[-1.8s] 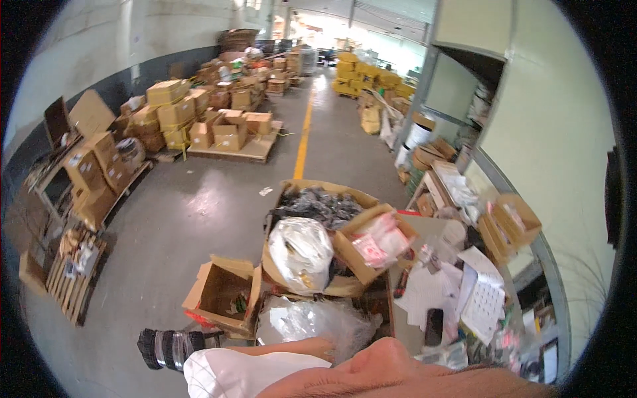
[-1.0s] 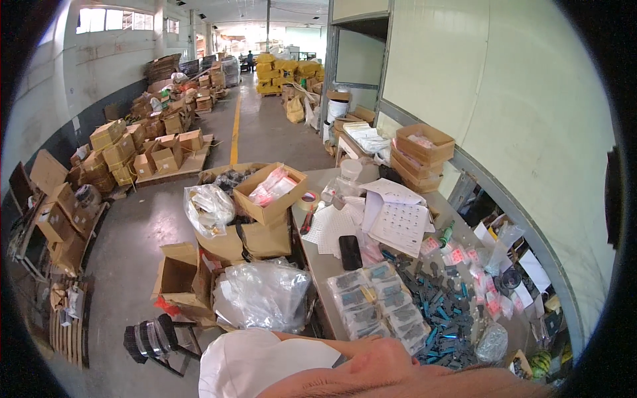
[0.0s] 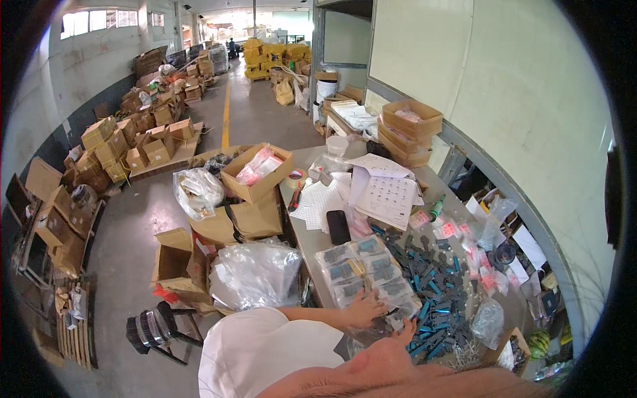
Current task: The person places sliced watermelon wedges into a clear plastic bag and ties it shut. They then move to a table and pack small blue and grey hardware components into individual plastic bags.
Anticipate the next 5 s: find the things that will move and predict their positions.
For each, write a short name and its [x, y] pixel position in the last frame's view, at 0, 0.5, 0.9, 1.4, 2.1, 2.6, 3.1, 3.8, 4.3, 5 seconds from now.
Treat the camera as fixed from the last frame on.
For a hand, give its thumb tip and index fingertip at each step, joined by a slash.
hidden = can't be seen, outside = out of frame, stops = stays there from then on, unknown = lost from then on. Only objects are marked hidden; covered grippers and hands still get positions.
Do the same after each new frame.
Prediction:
gold-topped clear bag of hardware parts: [400, 309] [423, 329] [402, 307] [402, 309] [407, 311] [404, 305] [399, 314] [388, 282] [385, 278] [375, 270]
left hand: [373, 325]/[387, 307] [398, 336]/[404, 334] [390, 333]/[400, 316] [388, 330]/[395, 311] [391, 330]/[394, 313] [389, 317]/[398, 299] [381, 322]/[397, 304] [371, 289]/[376, 272] [366, 284]/[375, 265] [401, 324]/[397, 318]
right hand: [398, 327]/[406, 319] [411, 354]/[427, 345] [399, 336]/[408, 328] [398, 332]/[404, 332] [421, 317]/[418, 326] [425, 305]/[418, 312] [422, 308]/[416, 306] [457, 357]/[460, 354] outside [412, 318]/[412, 316]

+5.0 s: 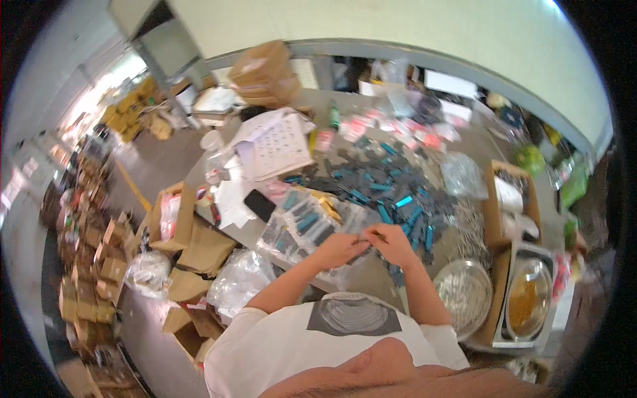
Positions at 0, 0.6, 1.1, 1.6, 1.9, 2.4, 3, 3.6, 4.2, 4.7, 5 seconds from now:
small gold-topped plastic bag: hidden hidden [386, 203] [378, 195] [324, 172] [327, 197] [397, 186] [365, 182] [348, 172] [362, 183] [366, 178]
left hand: [366, 248]/[360, 244] [392, 223]/[382, 227] [382, 215]/[369, 188] [376, 198]/[382, 194] [321, 190]/[328, 186] [330, 213]/[323, 212] [385, 201]/[379, 202] [368, 191]/[364, 168] [343, 189]/[352, 187] [359, 204]/[352, 206] [359, 201]/[355, 197]
right hand: [369, 237]/[369, 234] [401, 195]/[401, 206] [407, 189]/[402, 188] [407, 190]/[415, 187] [342, 213]/[343, 206] [330, 197]/[334, 196] [404, 181]/[402, 185] [394, 196]/[396, 198] [350, 218]/[355, 212] [368, 190]/[374, 193] [368, 186]/[373, 188]

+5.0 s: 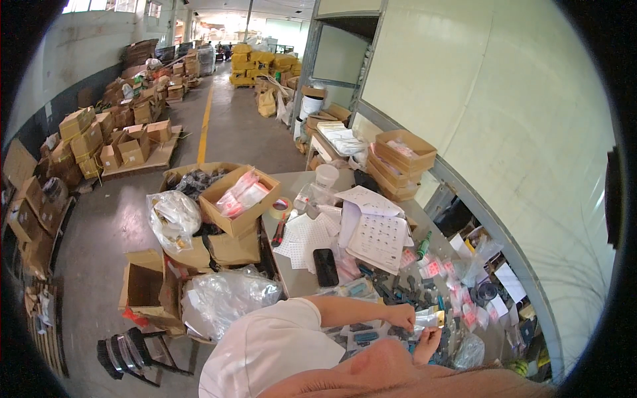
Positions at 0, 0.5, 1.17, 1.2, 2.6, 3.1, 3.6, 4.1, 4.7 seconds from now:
small gold-topped plastic bag: [427, 319] [425, 325] [409, 333] [406, 330] [413, 307] [422, 310] [422, 308] [424, 309] [425, 319]
left hand: [409, 331]/[405, 325] [410, 331]/[404, 326] [417, 331]/[411, 335] [415, 329]/[410, 333] [406, 314]/[399, 310] [413, 321]/[419, 311] [412, 313]/[412, 309] [413, 317]/[419, 317] [410, 331]/[401, 324]
right hand: [426, 327]/[426, 330] [420, 325]/[417, 327] [430, 342]/[423, 340] [428, 341]/[421, 339] [398, 336]/[403, 337] [417, 333]/[415, 336] [415, 330]/[415, 333] [415, 329]/[414, 332] [419, 325]/[416, 332]

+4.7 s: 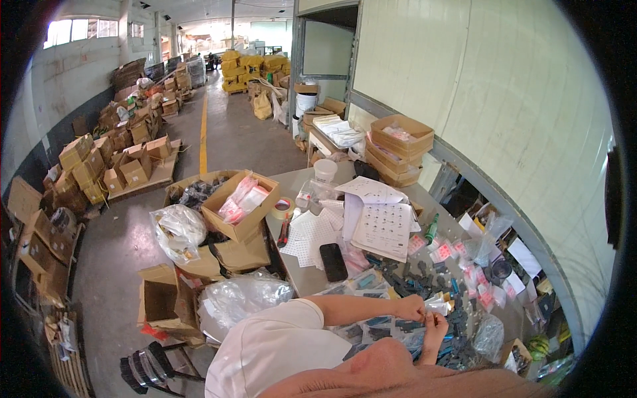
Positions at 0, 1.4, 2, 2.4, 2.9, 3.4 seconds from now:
small gold-topped plastic bag: [438, 305] [418, 320] [424, 309] [391, 274] [408, 305] [425, 322]
left hand: [424, 319]/[414, 313] [415, 326]/[416, 325] [409, 318]/[411, 315] [382, 282]/[388, 283] [391, 318]/[390, 315] [419, 325]/[410, 324]
right hand: [432, 313]/[430, 320] [442, 327]/[441, 326] [420, 312]/[438, 309] [380, 329]/[397, 317] [399, 331]/[400, 329] [438, 323]/[435, 320]

